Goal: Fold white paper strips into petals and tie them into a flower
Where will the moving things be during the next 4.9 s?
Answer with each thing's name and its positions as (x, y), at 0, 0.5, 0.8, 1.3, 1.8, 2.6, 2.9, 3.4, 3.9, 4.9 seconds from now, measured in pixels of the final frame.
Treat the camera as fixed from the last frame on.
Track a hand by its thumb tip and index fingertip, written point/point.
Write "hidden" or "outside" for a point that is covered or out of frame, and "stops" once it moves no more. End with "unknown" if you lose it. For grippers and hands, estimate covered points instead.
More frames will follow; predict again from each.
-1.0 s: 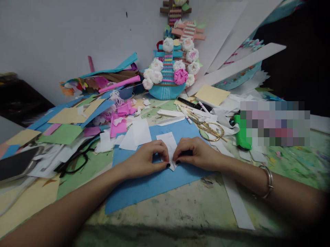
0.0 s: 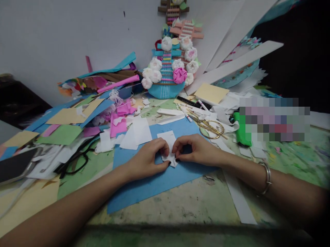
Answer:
left hand: (167, 161)/(168, 158) (168, 166)/(176, 165) (168, 172)/(174, 166) (166, 171)/(176, 169) (167, 169)/(175, 170) (167, 172)/(175, 169) (168, 171)/(175, 171) (165, 173)/(178, 166) (166, 174)/(180, 168) (165, 176)/(179, 167)

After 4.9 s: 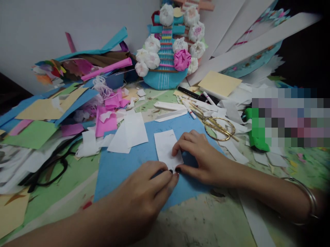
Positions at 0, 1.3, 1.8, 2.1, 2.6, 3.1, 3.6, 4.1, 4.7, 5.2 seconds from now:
white paper strip with folded ends: (167, 150) (165, 149) (164, 155) (163, 155) (159, 160) (168, 160) (165, 154) (166, 153) (164, 150) (168, 142)
left hand: (163, 192)/(181, 179) (161, 189)/(177, 179) (161, 193)/(180, 182) (160, 191)/(177, 178) (163, 196)/(180, 186) unknown
right hand: (179, 166)/(175, 157) (180, 175)/(168, 183) (177, 175)/(165, 179) (174, 171)/(162, 173) (172, 176)/(166, 180) (180, 154)/(163, 156) (179, 161)/(181, 158) (177, 166)/(177, 165) (178, 157)/(173, 149) (178, 146)/(171, 148)

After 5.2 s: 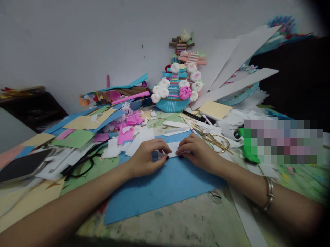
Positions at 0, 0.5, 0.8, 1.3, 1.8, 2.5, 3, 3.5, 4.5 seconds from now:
white paper strip with folded ends: (173, 149) (177, 146) (177, 146) (180, 152) (180, 150) (181, 152) (180, 153) (180, 153) (177, 152)
left hand: (166, 157)/(172, 155) (169, 155)/(173, 155) (174, 158)/(176, 157) (179, 168)/(182, 169) (179, 161)/(186, 165) (179, 159)/(181, 158) (179, 160)/(181, 155) (178, 160)/(180, 157) (173, 179)/(178, 171)
right hand: (181, 154)/(176, 156) (188, 148)/(179, 145) (189, 159)/(183, 155) (191, 160)/(185, 161) (186, 160)/(183, 163) (188, 160)/(185, 164) (186, 160)/(182, 161) (186, 161)/(184, 161) (186, 161)/(186, 162)

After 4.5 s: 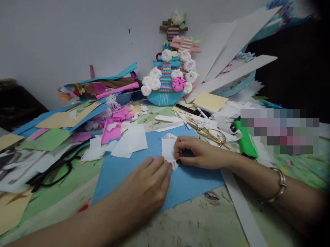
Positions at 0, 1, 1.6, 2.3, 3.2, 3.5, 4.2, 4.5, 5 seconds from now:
left hand: (164, 181)/(170, 171) (165, 184)/(176, 173) (160, 182)/(179, 170) (157, 184)/(178, 169) (158, 179)/(176, 168) (156, 180)/(177, 167) (166, 170)/(173, 173) (166, 165)/(167, 160) (169, 163)/(170, 160)
right hand: (180, 160)/(179, 161) (179, 160)/(178, 160) (181, 157)/(180, 153) (181, 153)/(178, 153) (170, 163)/(168, 167) (172, 155)/(167, 158) (172, 163)/(171, 163) (177, 154)/(171, 157) (174, 161)/(172, 160)

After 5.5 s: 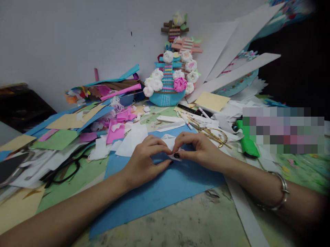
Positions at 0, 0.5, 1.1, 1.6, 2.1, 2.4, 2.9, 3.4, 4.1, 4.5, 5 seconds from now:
white paper strip with folded ends: (172, 148) (171, 155) (173, 155) (174, 156) (173, 155) (171, 157) (164, 155) (169, 148) (171, 141) stops
left hand: (169, 158)/(173, 156) (165, 159)/(168, 161) (165, 167)/(177, 168) (169, 163)/(172, 166) (168, 162)/(170, 162) (164, 153)/(167, 153) (152, 144)/(154, 143) (160, 141)/(155, 141) (156, 139)/(156, 136) (157, 137)/(156, 137) (158, 135)/(156, 136)
right hand: (175, 154)/(174, 155) (179, 163)/(176, 167) (181, 164)/(177, 167) (180, 153)/(174, 152) (184, 157)/(178, 159) (181, 158)/(178, 158) (181, 152)/(179, 149) (180, 146)/(181, 146) (186, 136)/(183, 134) (185, 138)/(182, 136) (184, 138)/(181, 137)

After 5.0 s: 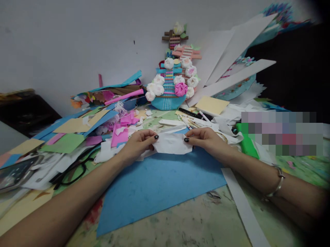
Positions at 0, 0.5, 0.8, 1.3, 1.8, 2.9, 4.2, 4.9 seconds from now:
white paper strip with folded ends: (172, 143) (172, 143) (173, 142) (172, 142) (172, 144) (173, 144) (172, 159) (174, 159)
left hand: (160, 138)/(158, 139) (159, 141)/(159, 136) (157, 139)/(159, 134) (156, 141)/(160, 136) (160, 139)/(160, 132) (161, 137)/(160, 138) (157, 153)/(161, 152) (166, 158)/(168, 159)
right hand: (185, 141)/(183, 140) (188, 140)/(183, 136) (190, 139)/(184, 133) (191, 138)/(186, 134) (185, 140)/(181, 136) (185, 137)/(184, 140) (189, 153)/(183, 153) (186, 156)/(182, 161)

